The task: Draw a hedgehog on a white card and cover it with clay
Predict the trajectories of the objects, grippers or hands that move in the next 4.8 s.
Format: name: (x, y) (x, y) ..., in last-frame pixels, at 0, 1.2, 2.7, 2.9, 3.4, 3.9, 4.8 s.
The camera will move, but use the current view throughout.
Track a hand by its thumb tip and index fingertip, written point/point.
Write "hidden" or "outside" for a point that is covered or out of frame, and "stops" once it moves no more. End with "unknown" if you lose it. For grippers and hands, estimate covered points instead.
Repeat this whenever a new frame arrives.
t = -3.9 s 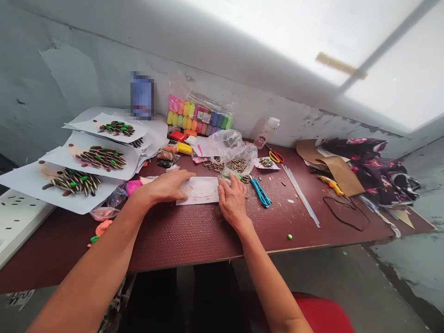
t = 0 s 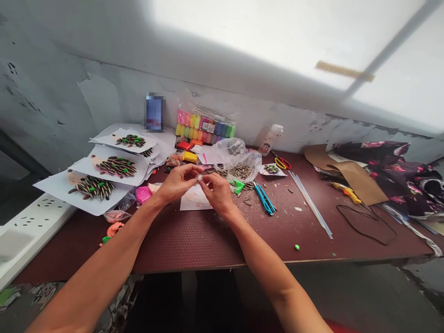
white clay lump in plastic wrap: (200, 178) (165, 176) stops
left hand: (201, 180)/(203, 172) (198, 180)/(204, 169) (180, 180)/(191, 178) (181, 181)/(192, 178) (197, 207)/(203, 182) (201, 206)/(206, 183) (204, 206)/(210, 185)
right hand: (200, 181)/(198, 181) (218, 183)/(215, 184) (210, 201)/(212, 202) (210, 201)/(212, 201) (209, 203)/(211, 200) (211, 202)/(212, 200) (212, 200)/(214, 197)

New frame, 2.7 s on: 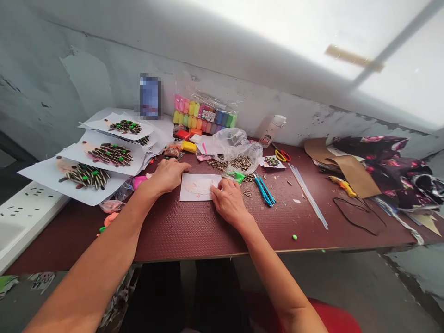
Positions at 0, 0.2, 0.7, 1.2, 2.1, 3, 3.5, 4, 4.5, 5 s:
left hand: (179, 171)/(190, 169) (181, 171)/(192, 168) (198, 198)/(203, 173) (201, 197)/(206, 174) (205, 197)/(210, 176) stops
right hand: (210, 192)/(212, 193) (211, 193)/(212, 192) (209, 195)/(211, 191) (212, 194)/(213, 191) (213, 191)/(214, 188) (217, 189)/(209, 182) (221, 190)/(212, 184) (221, 191)/(213, 185) (224, 190)/(215, 185) (214, 187)/(208, 183)

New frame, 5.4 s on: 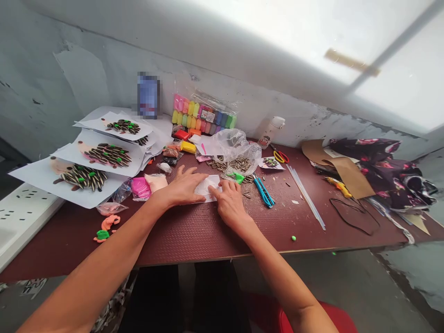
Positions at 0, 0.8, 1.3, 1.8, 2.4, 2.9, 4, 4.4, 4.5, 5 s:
left hand: (205, 199)/(210, 178) (205, 199)/(209, 178) (204, 199)/(208, 177) (205, 199)/(210, 178) (204, 199)/(209, 178) (200, 199)/(208, 177) (193, 201)/(204, 177) (193, 201)/(203, 177) (193, 201)/(203, 177) (175, 165)/(184, 158)
right hand: (216, 193)/(209, 189) (219, 190)/(211, 185) (224, 189)/(214, 185) (226, 197)/(216, 192) (223, 199)/(213, 192) (221, 198)/(211, 193) (215, 201)/(203, 195) (216, 203)/(203, 197) (216, 201)/(203, 194) (215, 192)/(207, 189)

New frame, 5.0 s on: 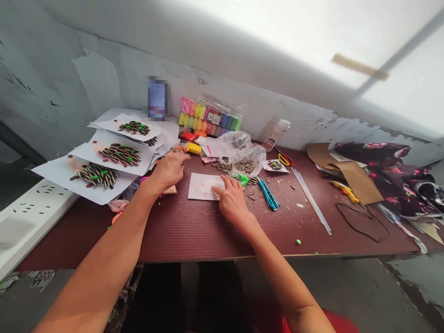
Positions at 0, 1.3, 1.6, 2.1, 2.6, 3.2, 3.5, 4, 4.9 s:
white clay lump in plastic wrap: hidden (207, 173) (205, 176) (206, 178) (209, 176) stops
left hand: (182, 166)/(190, 159) (209, 177)/(211, 172) (210, 180)/(212, 174) (208, 182)/(214, 175) (214, 182)/(211, 176) (213, 178)/(208, 180) (212, 182)/(209, 183) (217, 178)/(211, 176) (216, 177)/(209, 177)
right hand: (219, 193)/(212, 190) (216, 175)/(211, 174) (212, 177)/(208, 176) (211, 179)/(207, 179) (214, 179)/(213, 181) (215, 179)/(216, 181) (217, 181)/(218, 183) (214, 180)/(216, 180) (212, 181)/(213, 179)

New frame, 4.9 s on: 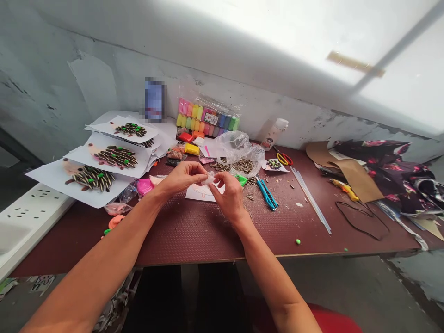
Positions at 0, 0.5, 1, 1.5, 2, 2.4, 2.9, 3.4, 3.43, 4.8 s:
white clay lump in plastic wrap: (210, 178) (208, 181) (209, 178) (209, 179) (211, 177) (193, 166) (181, 169) (169, 171) stops
left hand: (213, 178)/(207, 178) (212, 179)/(208, 182) (213, 178)/(209, 178) (212, 181)/(207, 178) (217, 180)/(209, 180) (192, 164)/(192, 159) (178, 163)/(184, 163) (199, 191)/(206, 175) (198, 193)/(206, 177) (197, 196)/(205, 178)
right hand: (209, 181)/(211, 180) (210, 182)/(209, 186) (215, 182)/(211, 178) (209, 183)/(208, 180) (213, 183)/(212, 186) (217, 183)/(217, 181) (212, 188)/(211, 191) (213, 193)/(207, 193) (214, 193)/(207, 193) (210, 195)/(208, 193)

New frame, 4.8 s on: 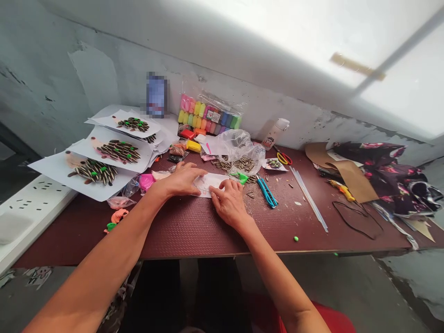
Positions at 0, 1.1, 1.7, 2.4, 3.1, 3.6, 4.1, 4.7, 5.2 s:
right hand: (212, 192)/(209, 190) (204, 194)/(202, 191) (205, 193)/(204, 190) (202, 194)/(203, 191) (201, 193)/(200, 188) (208, 191)/(208, 187) (220, 193)/(214, 187) (214, 195)/(211, 192) (217, 193)/(215, 192)

